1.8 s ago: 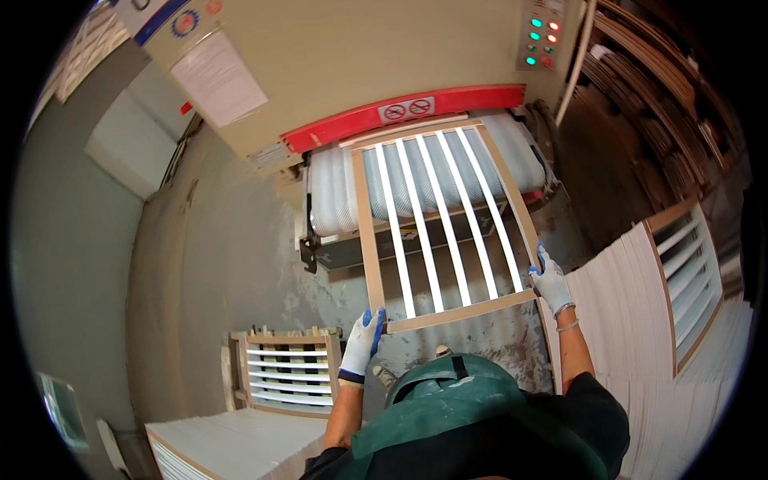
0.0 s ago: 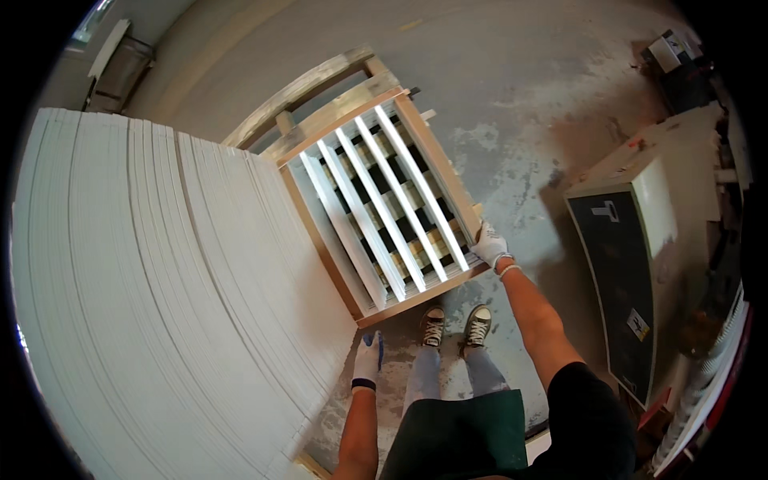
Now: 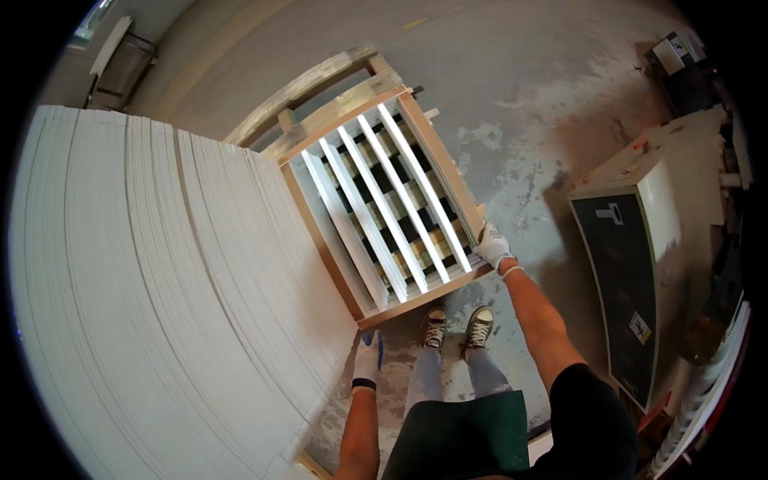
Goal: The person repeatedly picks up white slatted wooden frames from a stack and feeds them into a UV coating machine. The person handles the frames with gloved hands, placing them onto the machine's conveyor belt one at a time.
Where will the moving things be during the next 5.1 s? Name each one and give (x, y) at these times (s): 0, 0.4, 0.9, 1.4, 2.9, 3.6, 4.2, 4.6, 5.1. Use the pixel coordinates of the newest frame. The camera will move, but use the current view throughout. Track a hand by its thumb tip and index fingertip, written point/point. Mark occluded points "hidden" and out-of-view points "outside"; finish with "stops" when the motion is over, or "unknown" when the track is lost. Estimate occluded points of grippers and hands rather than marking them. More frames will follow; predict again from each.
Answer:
white slatted wooden frame: (384, 212) (387, 212) (404, 264) (127, 312) outside hidden hidden hidden hidden
white slatted wooden frame: (384, 208) (367, 214) (230, 470) hidden hidden outside outside (207, 475) (234, 467)
left hand: (377, 338)/(372, 331) (376, 312)/(370, 310) (344, 348)/(345, 348) (184, 291)/(190, 275) (172, 299)/(183, 283) (143, 345)/(163, 345) (150, 357)/(163, 348) (155, 362)/(169, 350) (160, 365)/(175, 355)
right hand: (473, 249)/(486, 229) (499, 236)/(509, 219) (540, 337)/(561, 311) (352, 447)/(383, 449) outside outside outside outside outside

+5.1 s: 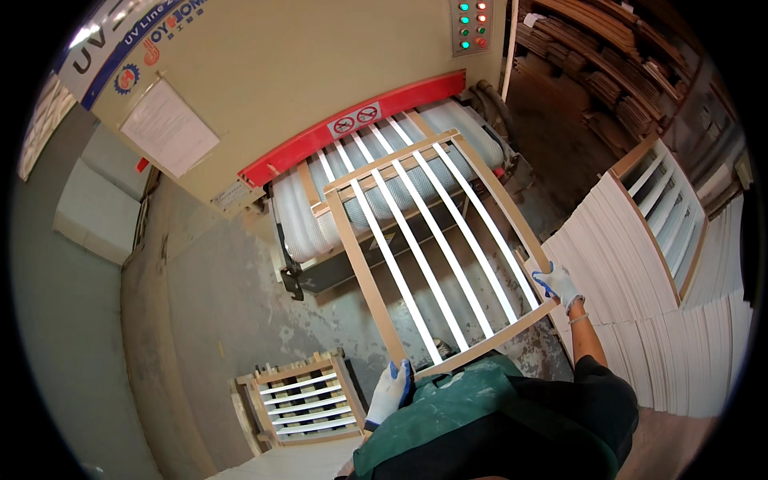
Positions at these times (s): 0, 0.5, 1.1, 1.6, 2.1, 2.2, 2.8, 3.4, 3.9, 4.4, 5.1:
white slatted wooden frame: (434, 251) (431, 250) (420, 232) (411, 218) (417, 195) (418, 185) (374, 176) stops
white slatted wooden frame: hidden hidden hidden hidden hidden hidden hidden (288, 410) (256, 410) (234, 377) (397, 276)
white slatted wooden frame: (305, 404) (305, 404) (305, 404) (305, 404) (305, 404) (305, 404) (305, 404) (303, 406) (280, 402) (268, 354) (407, 268)
left hand: (404, 366)/(403, 366) (408, 366)/(404, 361) (390, 345)/(389, 343) (378, 322)/(386, 328) (364, 356)/(371, 351) (360, 370)/(367, 366) (362, 421)/(370, 418) (369, 422)/(374, 428) (343, 427)/(351, 428) (335, 429)/(337, 429) (376, 355)/(367, 359)
right hand: (536, 272)/(545, 274) (530, 275)/(540, 269) (521, 255)/(525, 227) (507, 235)/(509, 211) (501, 210)/(500, 188) (499, 204)/(499, 182) (338, 362)/(332, 346) (339, 361)/(331, 352) (300, 357)/(296, 349) (363, 331)/(364, 311) (499, 298)/(500, 290)

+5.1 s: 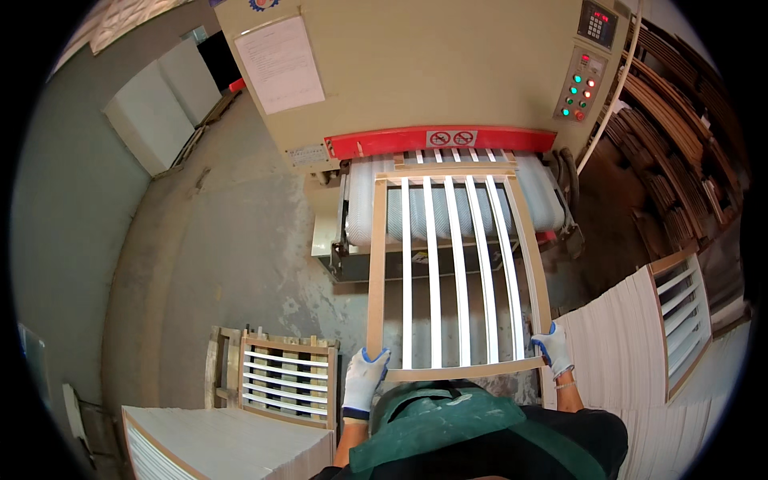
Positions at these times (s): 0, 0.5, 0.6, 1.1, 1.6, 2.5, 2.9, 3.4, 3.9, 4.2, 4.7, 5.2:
white slatted wooden frame: (457, 272) (457, 244) (455, 240) (451, 229) (441, 173) (441, 173) (441, 173) (441, 173) (441, 173) (441, 173) (441, 173) hidden
white slatted wooden frame: (457, 270) (458, 244) (456, 241) (453, 239) (461, 253) (469, 291) (468, 293) (468, 291) (463, 286) (464, 274) (460, 254) (479, 228)
left hand: (388, 352)/(376, 353) (400, 316)/(395, 327) (397, 311)/(394, 325) (384, 294)/(385, 295) (404, 327)/(405, 335) (406, 372)/(403, 374) (411, 373)/(409, 377) (410, 375)/(406, 378) (406, 364)/(404, 372) (406, 349)/(406, 355) (399, 334)/(403, 338) (354, 369)/(361, 368)
right hand: (535, 336)/(538, 328) (536, 299)/(538, 297) (535, 292)/(536, 292) (535, 280)/(532, 283) (540, 302)/(544, 302) (544, 343)/(550, 347) (543, 347)/(549, 349) (542, 346)/(547, 349) (539, 336)/(548, 331) (542, 321)/(558, 302) (537, 303)/(547, 284) (544, 274)/(549, 260)

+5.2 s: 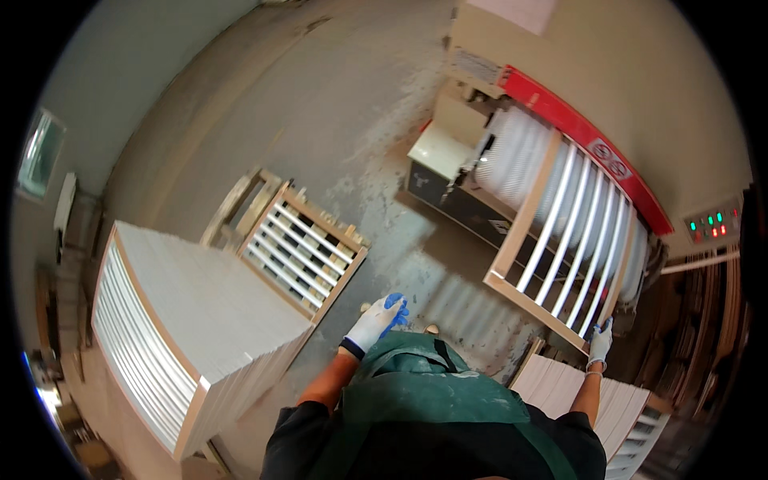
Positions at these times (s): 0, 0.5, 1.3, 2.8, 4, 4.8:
white slatted wooden frame: (574, 240) (578, 204) (578, 204) (578, 204) hidden hidden
white slatted wooden frame: hidden hidden (297, 255) (511, 295) (552, 262) (565, 254)
white slatted wooden frame: (299, 253) (299, 253) (294, 252) (512, 294) (553, 274) (548, 290)
left hand: (403, 302)/(406, 301) (342, 305)/(349, 312) (326, 322)/(321, 317) (402, 321)/(395, 319) (465, 263)/(453, 272) (446, 317)/(440, 312)
right hand: (597, 327)/(608, 319) (436, 257)/(438, 226) (363, 252)/(367, 240) (520, 386)/(528, 380) (569, 342)/(569, 341) (552, 359)/(549, 361)

